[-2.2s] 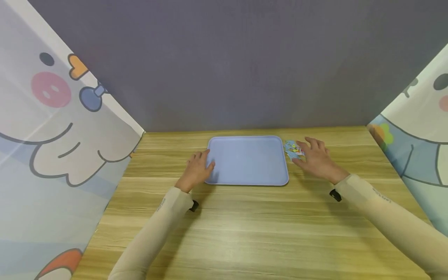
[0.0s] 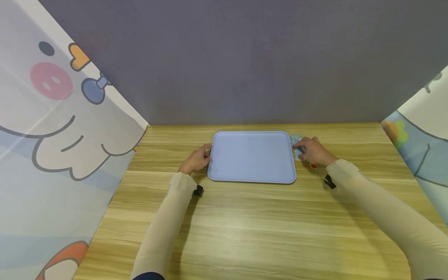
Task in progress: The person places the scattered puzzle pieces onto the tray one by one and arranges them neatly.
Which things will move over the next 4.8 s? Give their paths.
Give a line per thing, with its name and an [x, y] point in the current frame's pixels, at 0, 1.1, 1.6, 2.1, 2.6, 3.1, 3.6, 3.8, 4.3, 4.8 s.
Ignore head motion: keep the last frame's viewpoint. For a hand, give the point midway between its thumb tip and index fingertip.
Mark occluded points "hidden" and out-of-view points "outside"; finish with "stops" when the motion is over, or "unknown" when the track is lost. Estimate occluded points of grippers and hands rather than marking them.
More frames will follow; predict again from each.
narrow light blue puzzle piece: [296, 146] [279, 141] [259, 141] [244, 144] [237, 147] [229, 147] [225, 147] stops
right hand: [299, 153] [275, 143] [255, 143] [239, 147] [233, 151] [226, 151] [222, 150] [223, 149] [242, 141] [263, 139]

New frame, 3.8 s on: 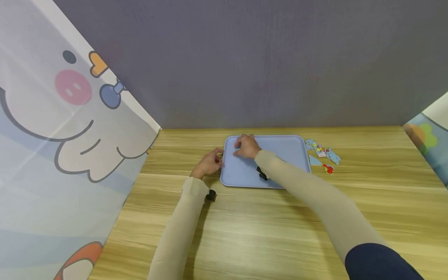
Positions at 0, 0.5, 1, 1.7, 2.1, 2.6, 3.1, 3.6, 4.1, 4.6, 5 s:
triangular light blue puzzle piece: [315, 162] [315, 162] [315, 162] [315, 162] [315, 162] [315, 162] [315, 162] [314, 159] [314, 149] [300, 148] [286, 149]
right hand: [234, 152] [253, 144] [275, 142] [306, 140] [318, 142] [320, 149] [314, 161] [314, 160] [314, 152] [298, 149] [283, 150]

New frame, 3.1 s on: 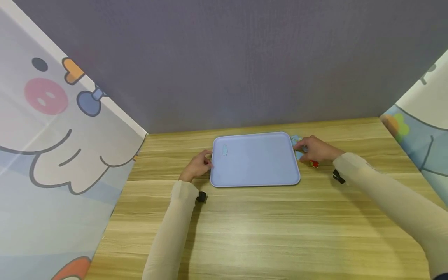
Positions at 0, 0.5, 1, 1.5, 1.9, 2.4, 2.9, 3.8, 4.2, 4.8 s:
triangular light blue puzzle piece: [300, 156] [300, 155] [299, 145] [286, 144] [273, 146] [275, 146] [273, 144] [256, 148] [248, 148] [237, 149]
right hand: [300, 156] [300, 156] [300, 147] [284, 145] [270, 148] [278, 143] [277, 145] [259, 146] [252, 146] [239, 148]

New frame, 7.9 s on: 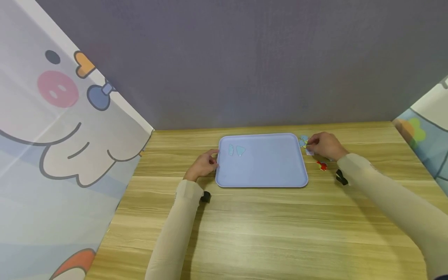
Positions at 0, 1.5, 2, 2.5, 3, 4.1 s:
blue puzzle piece with yellow figure: [308, 144] [278, 144] [262, 148] [251, 149] stops
right hand: [311, 146] [278, 145] [260, 150] [251, 153] [249, 153] [276, 139]

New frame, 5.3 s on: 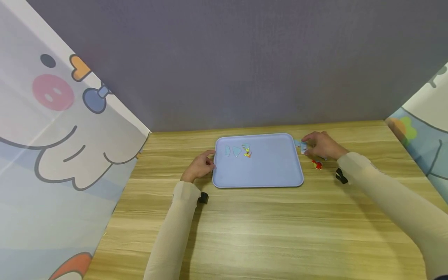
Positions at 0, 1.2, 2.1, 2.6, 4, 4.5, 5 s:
blue puzzle piece with white end: [304, 148] [298, 144] [270, 148] [261, 150] stops
right hand: [307, 148] [301, 145] [271, 150] [262, 153] [260, 152] [269, 146] [286, 143]

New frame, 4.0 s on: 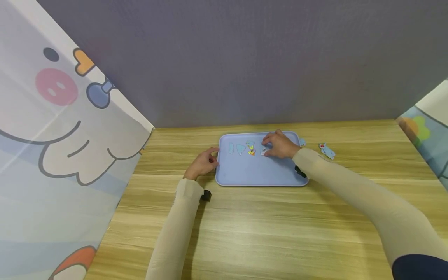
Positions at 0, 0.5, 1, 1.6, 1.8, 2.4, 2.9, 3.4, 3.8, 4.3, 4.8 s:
small light blue puzzle piece: [302, 142] [302, 142] [302, 142] [302, 142] [302, 142] [306, 142] [305, 142] [307, 140] [305, 135] [298, 139] [287, 144]
right hand: [265, 150] [275, 145] [293, 142] [308, 144] [308, 144] [311, 144] [305, 142] [307, 141] [305, 136] [297, 140] [285, 150]

